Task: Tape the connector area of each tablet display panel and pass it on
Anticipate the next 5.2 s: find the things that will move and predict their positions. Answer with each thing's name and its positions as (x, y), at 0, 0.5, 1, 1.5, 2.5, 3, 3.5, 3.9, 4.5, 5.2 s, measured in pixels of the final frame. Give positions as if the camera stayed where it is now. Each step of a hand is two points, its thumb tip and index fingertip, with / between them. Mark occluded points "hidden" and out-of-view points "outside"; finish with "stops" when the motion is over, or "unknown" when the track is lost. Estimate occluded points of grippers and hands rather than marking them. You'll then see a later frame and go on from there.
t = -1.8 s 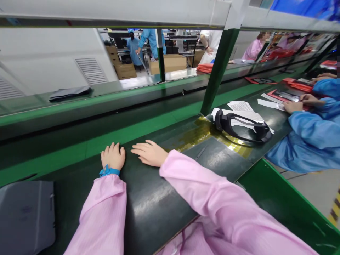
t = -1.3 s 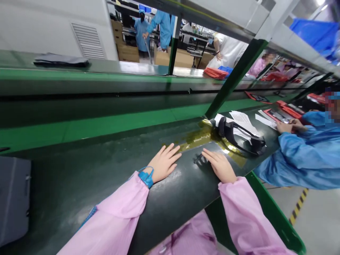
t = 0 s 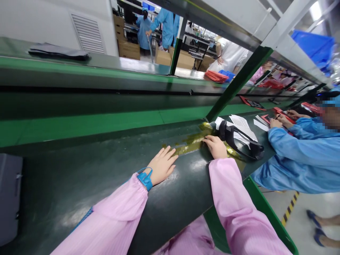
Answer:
black tweezers: (201, 134) (200, 127) (202, 134) (193, 140) (195, 142) (194, 143) (193, 148) (192, 152) (195, 152) (196, 152)
left hand: (174, 165)/(179, 157) (175, 160)/(177, 152) (174, 161)/(177, 153) (174, 167)/(179, 158) (175, 168)/(180, 159) (171, 171)/(177, 166) outside/(71, 231) outside outside/(47, 235) outside/(34, 246)
right hand: (208, 142)/(202, 142) (197, 128)/(197, 127) (191, 126)/(195, 133) (183, 136)/(184, 139) (184, 139)/(188, 144) (186, 141)/(190, 146) unknown

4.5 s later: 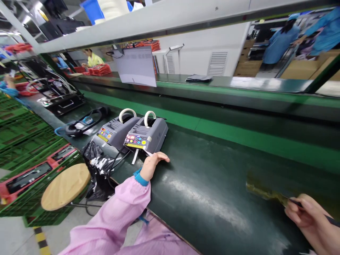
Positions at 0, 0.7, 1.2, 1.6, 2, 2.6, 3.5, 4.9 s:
black tweezers: (307, 208) (308, 209) (312, 210) (312, 211) (312, 211) (312, 212) (309, 196) (295, 160)
white tape strip: (148, 153) (147, 155) (144, 152) (143, 153) (143, 154) (143, 153) (221, 172) (215, 172)
left hand: (156, 154)/(167, 161) (153, 161)/(162, 162) (151, 155)/(158, 165) (145, 160)/(156, 163) (149, 163)/(154, 160) (146, 159)/(157, 160) (217, 180)/(230, 178) (213, 178)/(225, 176)
right hand: (298, 198)/(300, 212) (296, 199)/(296, 209) (296, 198)/(297, 209) (295, 199)/(296, 208) (295, 199)/(294, 208) (294, 199)/(294, 207) (303, 190)/(302, 194) (309, 163)/(302, 167)

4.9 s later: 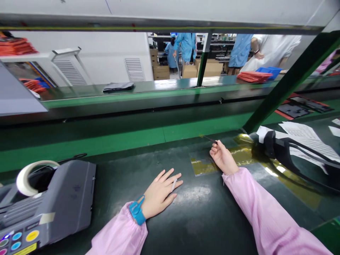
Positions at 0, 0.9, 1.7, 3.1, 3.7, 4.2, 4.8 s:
black tweezers: (212, 140) (215, 142) (217, 142) (217, 141) (217, 141) (225, 136) (262, 148)
small amber tape piece: (202, 136) hidden (225, 129) (225, 129) (225, 129) (225, 113) (221, 127)
right hand: (218, 140)/(217, 143) (219, 141)/(220, 144) (213, 144)/(216, 142) (213, 144)/(216, 143) (213, 144)/(215, 143) (227, 146)/(213, 147) (276, 163)/(265, 146)

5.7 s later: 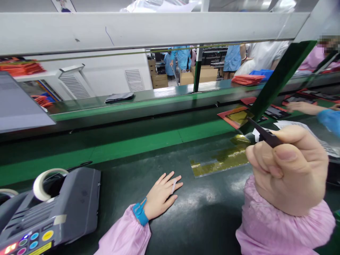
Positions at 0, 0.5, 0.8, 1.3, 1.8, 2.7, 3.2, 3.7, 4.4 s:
black tweezers: (268, 136) (209, 152) (188, 194) (176, 199) (176, 188) (200, 137) hidden hidden (202, 155)
white tape strip: (174, 185) (170, 181) (171, 184) (174, 184) (176, 185) (174, 183) (173, 183) (172, 182) (138, 157)
small amber tape piece: (237, 118) (174, 134) (152, 190) (145, 189) (149, 175) hidden hidden hidden hidden
tablet display panel on red bubble wrap: (240, 116) (240, 116) (240, 116) (240, 116) (240, 116) (240, 116) (213, 124) (207, 126) (141, 157)
left hand: (174, 195)/(183, 184) (174, 194)/(180, 185) (175, 198)/(183, 188) (177, 199)/(184, 189) (178, 198)/(185, 189) (174, 194)/(183, 186) (173, 193)/(182, 185) (173, 195)/(181, 187) (164, 154)/(147, 141)
right hand: (278, 146)/(274, 141) (218, 160)/(211, 154) (181, 202)/(184, 195) (172, 205)/(176, 197) (174, 194)/(178, 185) (199, 138)/(201, 135) (206, 134)/(208, 131) (204, 129)/(204, 127) (177, 175)/(203, 184)

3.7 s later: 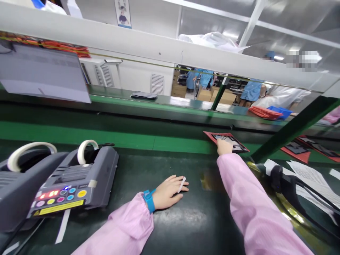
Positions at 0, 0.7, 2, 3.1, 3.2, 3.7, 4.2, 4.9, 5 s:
black tweezers: hidden (246, 159) outside outside outside (203, 247) outside (162, 209) (161, 208)
white tape strip: (181, 184) (162, 152) outside outside outside outside outside (145, 240) (146, 239)
tablet display panel on red bubble wrap: (227, 142) (177, 146) (166, 217) stops
left hand: (180, 196)/(189, 191) (185, 155)/(172, 139) outside outside outside outside outside outside/(156, 243) outside/(157, 241)
right hand: (219, 144)/(219, 143) (219, 169)/(239, 182) (192, 254)/outside outside outside (201, 245)/(203, 247) outside (153, 232)/(162, 221) (152, 232)/(162, 220)

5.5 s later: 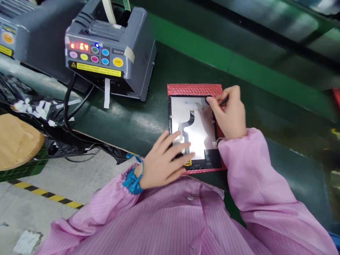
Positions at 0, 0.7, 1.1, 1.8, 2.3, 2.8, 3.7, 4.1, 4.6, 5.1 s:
black tweezers: (223, 102) (300, 145) (297, 143) (290, 131) (278, 127) (274, 125) (273, 127) (274, 127) stops
white tape strip: hidden hidden (237, 41) (232, 19) (232, 19) (232, 19) (232, 19) (232, 19) hidden hidden
small amber tape piece: (188, 163) hidden hidden (255, 17) (255, 17) (255, 17) (255, 17) (255, 17) hidden hidden
tablet display panel on red bubble wrap: (194, 132) (210, 107) (233, 35) (222, 15) stops
left hand: (183, 165)/(194, 154) (195, 138)/(214, 133) (251, 77)/(259, 53) (220, 148)/(230, 140) (229, 147)/(241, 134) (233, 146)/(242, 135) (234, 144)/(241, 135) (232, 146)/(239, 137) (231, 146)/(238, 138) (233, 145)/(243, 135)
right hand: (209, 101)/(219, 100) (273, 142)/(276, 140) (270, 141)/(273, 139) (327, 136)/(295, 120) (279, 120)/(265, 126) (261, 119)/(259, 124) (261, 120)/(262, 127) (261, 121)/(263, 126) (263, 119)/(264, 125) (261, 119)/(264, 123)

